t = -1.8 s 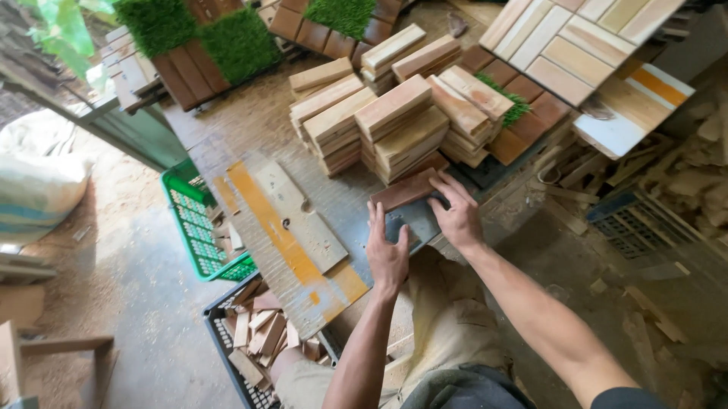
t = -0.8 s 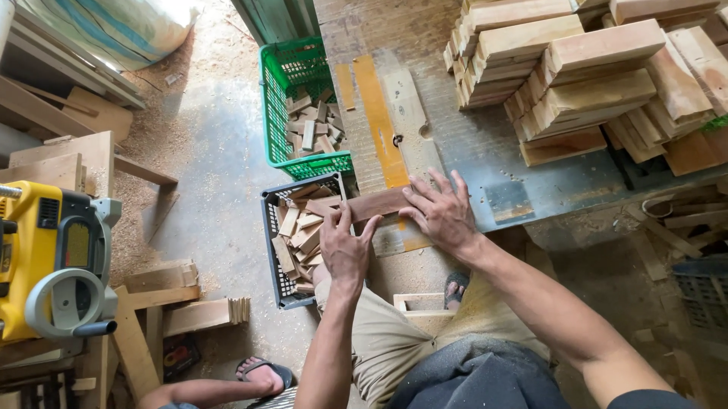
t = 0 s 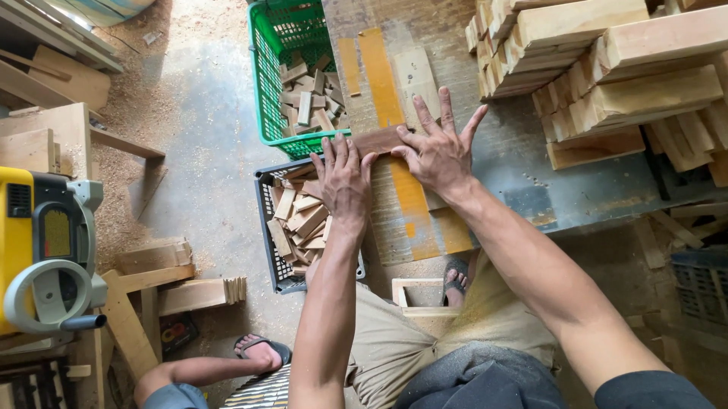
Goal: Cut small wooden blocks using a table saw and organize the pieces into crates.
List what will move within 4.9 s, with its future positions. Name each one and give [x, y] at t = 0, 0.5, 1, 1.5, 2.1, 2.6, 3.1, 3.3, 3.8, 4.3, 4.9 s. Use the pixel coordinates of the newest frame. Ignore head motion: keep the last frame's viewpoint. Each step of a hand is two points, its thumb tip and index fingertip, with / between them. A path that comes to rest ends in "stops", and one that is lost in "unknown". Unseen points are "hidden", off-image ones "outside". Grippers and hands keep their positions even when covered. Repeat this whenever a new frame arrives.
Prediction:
dark reddish-brown wooden block: [373, 143] [373, 122] [377, 108] [371, 137] [370, 201] [378, 193] [372, 156] [370, 145] [368, 123] [369, 112] [390, 192]
left hand: [376, 155]/[351, 141] [375, 132]/[348, 119] [370, 123]/[361, 100] [383, 147]/[367, 134] [370, 223]/[335, 196] [381, 208]/[368, 191] [374, 171]/[361, 155] [371, 157]/[359, 142] [369, 134]/[356, 118] [370, 124]/[359, 102] [368, 182]/[378, 209]
right hand: [392, 149]/[400, 132] [395, 129]/[395, 109] [393, 117]/[392, 101] [394, 176]/[391, 135] [400, 214]/[398, 194] [388, 206]/[397, 185] [384, 166]/[392, 148] [383, 153]/[389, 135] [384, 129]/[383, 114] [384, 123]/[385, 104] [418, 169]/[404, 154]

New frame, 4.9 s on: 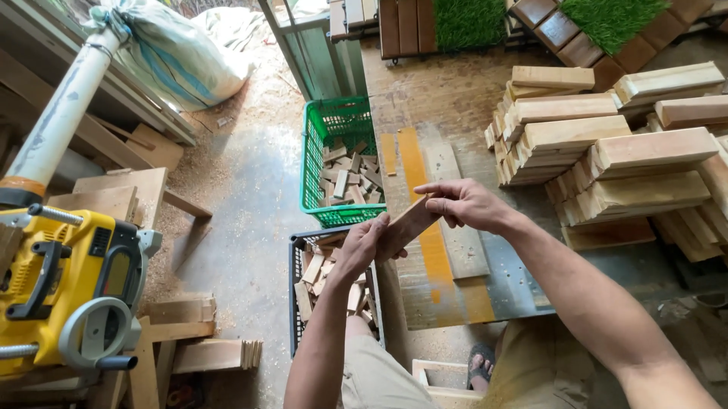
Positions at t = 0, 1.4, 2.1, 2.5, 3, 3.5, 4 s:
dark reddish-brown wooden block: [407, 226] hidden hidden hidden [342, 183] stops
tan wooden block: [585, 148] [585, 148] [652, 215] [534, 236] [398, 263] [393, 259] [398, 253]
left hand: [389, 212]/[396, 236] [562, 237]/[534, 196] [569, 230]/[549, 185] [476, 230]/[462, 208] [366, 257]/[353, 249] [373, 258]/[361, 253] [398, 268]/[392, 252]
right hand: [431, 204]/[420, 193] [640, 245]/[643, 231] [619, 221]/[653, 197] [541, 236]/[550, 212] [416, 270]/[415, 238] [413, 267]/[418, 246] [413, 262]/[417, 244]

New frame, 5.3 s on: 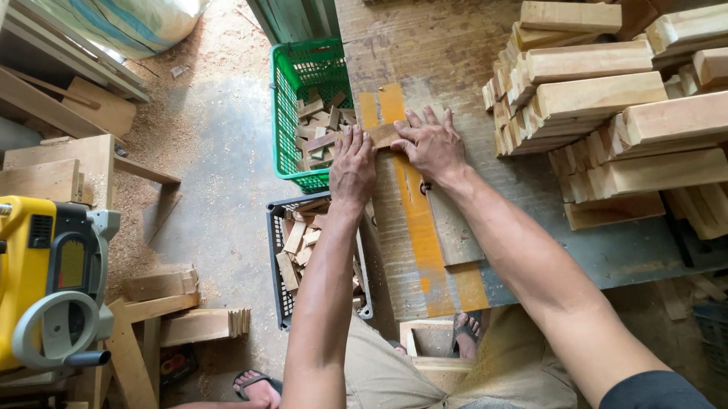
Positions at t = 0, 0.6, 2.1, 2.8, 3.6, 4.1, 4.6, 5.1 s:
tan wooden block: [380, 136] [380, 137] [382, 176] [378, 132] [387, 166] [406, 194] [402, 177] [404, 212]
left hand: [375, 147]/[368, 134] [380, 164]/[368, 147] [378, 189]/[370, 173] [374, 146]/[366, 130] [366, 158]/[379, 148] [424, 222]/[386, 191] [374, 180]/[380, 179] [365, 226]/[352, 203]
right hand: [394, 143]/[392, 126] [409, 156]/[403, 134] [394, 186]/[397, 168] [392, 141]/[389, 125] [432, 136]/[416, 105] [432, 151]/[427, 133] [439, 169]/[438, 132] [449, 206]/[441, 185]

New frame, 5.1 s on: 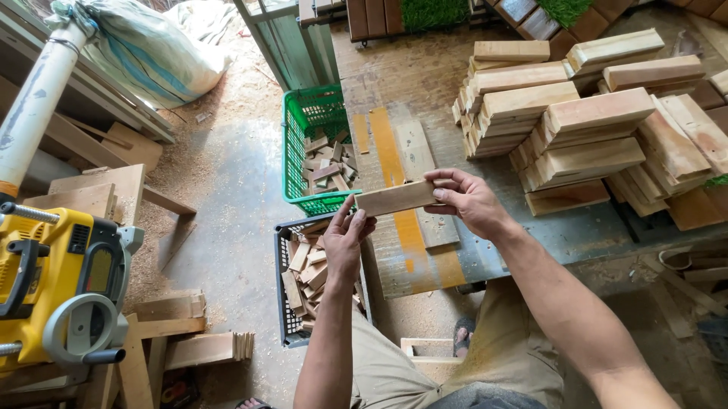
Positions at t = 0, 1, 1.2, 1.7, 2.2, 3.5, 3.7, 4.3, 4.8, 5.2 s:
orange-red streaked wooden block: [566, 198] [566, 198] [550, 199] [525, 221] [394, 221] [381, 185] [379, 176] [383, 149] [382, 173] [387, 228]
left hand: [362, 212]/[352, 194] [490, 219]/[480, 201] [535, 228]/[509, 196] [506, 246]/[496, 213] [376, 219]/[356, 208] [385, 199]/[380, 187] [385, 190]/[379, 178] [380, 162]/[375, 153] [392, 181]/[379, 173] [392, 229]/[364, 231]
right hand: [436, 192]/[428, 175] [575, 216]/[579, 203] [567, 217]/[581, 199] [542, 235]/[553, 212] [418, 234]/[414, 202] [395, 193]/[396, 178] [395, 185]/[395, 170] [393, 156]/[390, 150] [419, 198]/[415, 182] [410, 237]/[405, 220]

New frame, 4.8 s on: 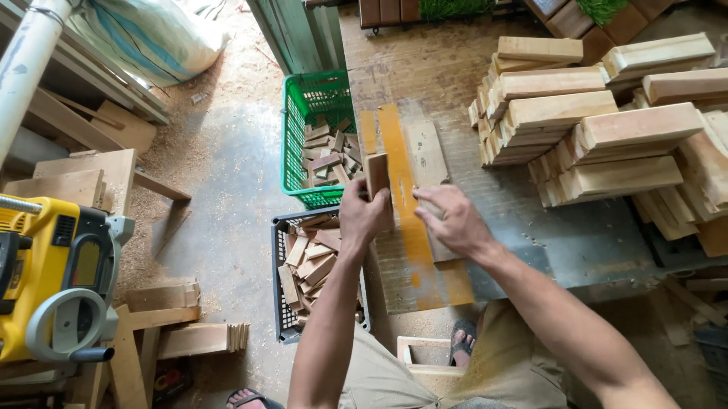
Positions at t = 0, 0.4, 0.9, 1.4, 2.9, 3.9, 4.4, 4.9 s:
orange-red streaked wooden block: [378, 185] [382, 245] [388, 239] [384, 198] [389, 177] hidden hidden hidden
left hand: [388, 192]/[375, 182] [387, 245]/[357, 244] [396, 250]/[387, 232] [389, 209]/[380, 194] [389, 176]/[397, 179] [334, 158]/[320, 158] [557, 283]/[529, 229] [570, 262]/[556, 213]
right hand: [417, 213]/[412, 196] [406, 253]/[401, 235] [402, 249]/[405, 233] [395, 206]/[400, 194] [406, 170]/[397, 154] [494, 258]/[492, 238] [604, 248]/[629, 225] [597, 234]/[625, 216]

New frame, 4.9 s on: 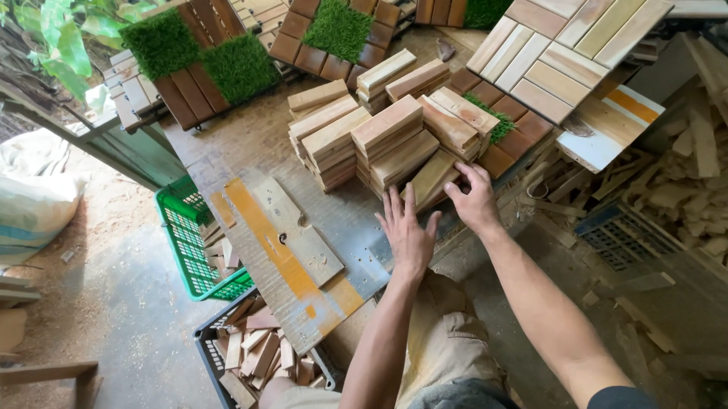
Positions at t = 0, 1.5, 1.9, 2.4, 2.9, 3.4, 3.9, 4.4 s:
pale yellowish wooden block: [431, 178] [276, 273] [268, 265] [260, 239] [248, 214] [250, 201] [257, 227] [270, 275]
left hand: [439, 215]/[409, 184] [271, 288]/[253, 284] [298, 280]/[288, 273] [286, 254]/[274, 249] [271, 231]/[261, 222] [262, 212]/[253, 205] [278, 240]/[268, 233] [285, 283]/[253, 282]
right hand: [448, 186]/[458, 164] [314, 274]/[317, 263] [303, 270]/[301, 254] [290, 245]/[296, 234] [281, 218]/[282, 211] [277, 205]/[276, 198] [297, 239]/[289, 214] [310, 275]/[301, 260]

